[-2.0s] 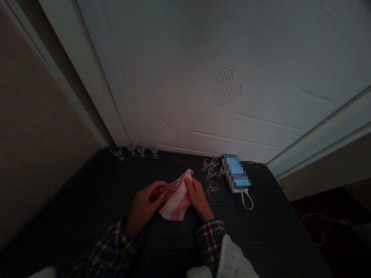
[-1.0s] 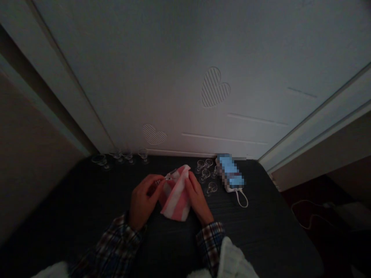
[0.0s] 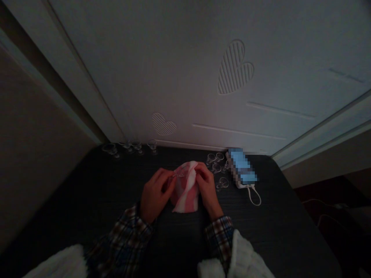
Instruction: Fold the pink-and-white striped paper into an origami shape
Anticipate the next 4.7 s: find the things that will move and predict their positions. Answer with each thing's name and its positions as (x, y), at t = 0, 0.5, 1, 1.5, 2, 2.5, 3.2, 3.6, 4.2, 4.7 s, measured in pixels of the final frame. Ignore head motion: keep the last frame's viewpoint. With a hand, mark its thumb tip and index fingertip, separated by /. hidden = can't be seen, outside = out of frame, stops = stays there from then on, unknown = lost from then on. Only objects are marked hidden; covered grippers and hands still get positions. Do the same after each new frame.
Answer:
pink-and-white striped cloth: (186, 188) (186, 195) (188, 195) (186, 195) (189, 194) stops
small clear stemmed glass: (180, 175) (182, 182) (182, 185) (180, 186) (184, 182) (185, 182) stops
left hand: (175, 179)/(176, 176) (178, 189)/(183, 182) (185, 191)/(185, 187) (180, 184)/(179, 190) (182, 189)/(184, 178) (184, 188)/(183, 176) (182, 187)/(183, 179) (185, 188)/(183, 186) (186, 191)/(185, 185) (186, 191)/(187, 183)
right hand: (195, 173)/(190, 171) (192, 173)/(190, 173) (196, 175)/(193, 179) (193, 177)/(191, 180) (199, 173)/(195, 178) (199, 174)/(194, 178) (198, 174)/(194, 178) (198, 173)/(193, 178) (199, 171)/(195, 178) (202, 171)/(196, 176)

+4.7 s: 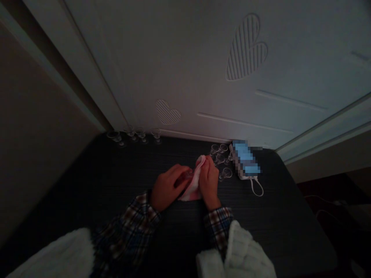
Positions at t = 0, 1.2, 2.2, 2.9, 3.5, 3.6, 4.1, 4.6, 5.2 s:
small clear stemmed glass: (190, 173) (185, 162) (184, 167) (186, 166) (185, 165) (185, 165) (183, 166) (185, 166) (184, 169)
left hand: (189, 179)/(190, 171) (176, 165)/(178, 163) (182, 169)/(182, 170) (185, 170)/(184, 168) (183, 170)/(183, 167) (182, 170)/(181, 171) (178, 166)/(180, 174) (187, 173)/(185, 167) (185, 171)/(183, 178)
right hand: (205, 160)/(199, 166) (198, 163)/(197, 158) (196, 163)/(198, 169) (198, 162)/(199, 168) (198, 162)/(199, 167) (198, 162)/(198, 168) (192, 166)/(193, 166) (199, 162)/(199, 167) (200, 162)/(198, 168)

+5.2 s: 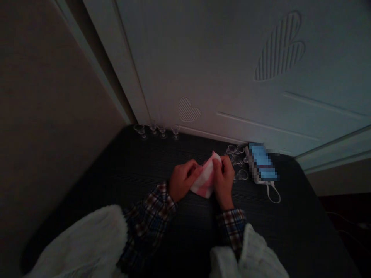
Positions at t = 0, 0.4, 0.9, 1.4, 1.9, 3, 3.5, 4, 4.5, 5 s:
pink-and-white striped cloth: (205, 178) (203, 177) (204, 177) (204, 176) (202, 177) (206, 180) (200, 183) (204, 202) (217, 205) (215, 200)
small clear stemmed glass: (201, 164) (199, 159) (202, 161) (201, 160) (200, 159) (204, 165) (174, 148) (208, 153) (218, 151) (221, 150)
left hand: (202, 167)/(199, 174) (194, 162)/(198, 156) (197, 163)/(194, 170) (199, 164)/(198, 160) (193, 159)/(197, 159) (203, 170)/(204, 169) (187, 153)/(185, 153) (204, 155)/(202, 153) (216, 156)/(219, 149) (205, 146)/(205, 140)
right hand: (216, 160)/(214, 166) (209, 162)/(211, 163) (212, 161)/(212, 165) (212, 161)/(212, 164) (209, 163)/(209, 164) (215, 160)/(206, 161) (207, 161)/(203, 168) (200, 178)/(202, 186) (214, 187)/(214, 194) (217, 182)/(214, 188)

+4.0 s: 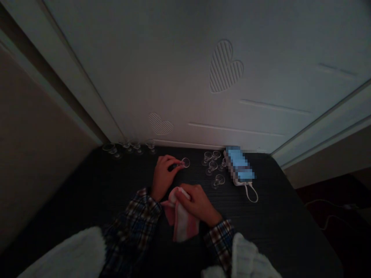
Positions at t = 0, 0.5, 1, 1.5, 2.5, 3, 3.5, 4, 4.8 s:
pink-and-white striped cloth: (182, 216) (195, 217) (194, 212) (183, 193) (178, 187) (175, 180) (174, 183) (175, 184) (180, 187)
small clear stemmed glass: (184, 164) (195, 160) stops
small clear stemmed glass: (151, 148) (151, 148) (151, 148) (151, 148) (154, 151) (173, 170) (171, 171) (168, 171) (175, 171)
left hand: (183, 166)/(181, 164) (196, 165)/(197, 158) (181, 157)/(181, 151) (155, 153)/(148, 146) (157, 156)/(156, 159) (170, 172)/(173, 170) (168, 174)/(174, 171) (169, 174)/(172, 169) (176, 175)/(179, 168)
right hand: (177, 192)/(180, 199) (191, 198)/(194, 205) (195, 192)/(193, 199) (193, 175)/(189, 180) (192, 167)/(187, 174) (191, 168)/(182, 169) (181, 170)/(176, 170) (182, 170)/(180, 167) (192, 167)/(188, 174)

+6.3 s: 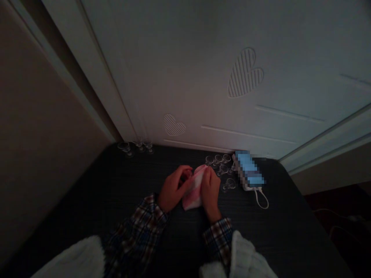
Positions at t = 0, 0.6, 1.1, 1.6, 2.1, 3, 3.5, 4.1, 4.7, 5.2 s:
left hand: (192, 178)/(193, 172) (191, 178)/(192, 174) (192, 179)/(190, 174) (194, 181)/(192, 174) (194, 181)/(194, 173) (191, 179)/(192, 179) (193, 181)/(193, 177) (194, 182)/(194, 177) (195, 182)/(194, 177) (196, 185)/(195, 174)

